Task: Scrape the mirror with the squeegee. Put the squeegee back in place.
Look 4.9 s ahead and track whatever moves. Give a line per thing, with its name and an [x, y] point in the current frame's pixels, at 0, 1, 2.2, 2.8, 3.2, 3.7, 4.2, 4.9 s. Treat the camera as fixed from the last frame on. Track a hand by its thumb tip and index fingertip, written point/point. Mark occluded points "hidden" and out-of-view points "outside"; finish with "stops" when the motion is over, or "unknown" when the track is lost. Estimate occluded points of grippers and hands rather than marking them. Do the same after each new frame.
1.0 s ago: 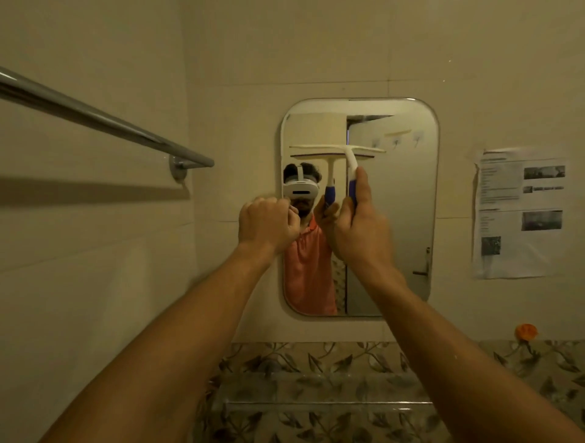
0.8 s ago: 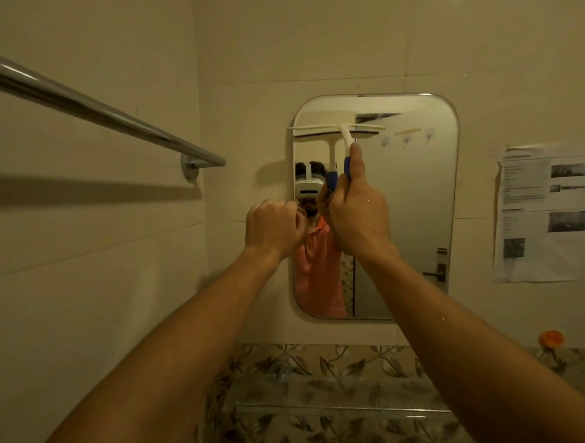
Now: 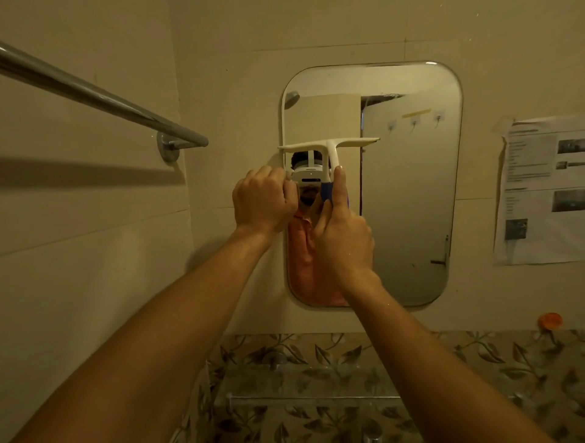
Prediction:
white squeegee with blue handle: [333, 160] [344, 266] [402, 322] [439, 186] [494, 158] outside outside outside
left hand: [283, 179]/[282, 190] [315, 202]/[313, 188] [327, 245]/[323, 237] [387, 210]/[371, 210] [439, 198]/[415, 189] outside outside outside
right hand: [324, 204]/[348, 166] [340, 319]/[360, 284] [398, 382]/[418, 342] [434, 220]/[452, 197] [486, 197]/[501, 175] outside outside outside

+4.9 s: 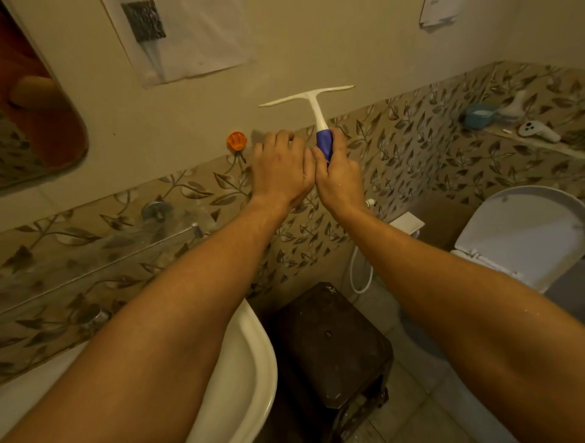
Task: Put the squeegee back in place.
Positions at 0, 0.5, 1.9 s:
white squeegee with blue handle: [318, 113] [326, 184] [325, 310]
left hand: [306, 149]/[293, 153] [319, 213]/[309, 214] [321, 338]/[314, 330]
right hand: [319, 147]/[332, 128] [327, 211]/[337, 201] [330, 330]/[335, 320]

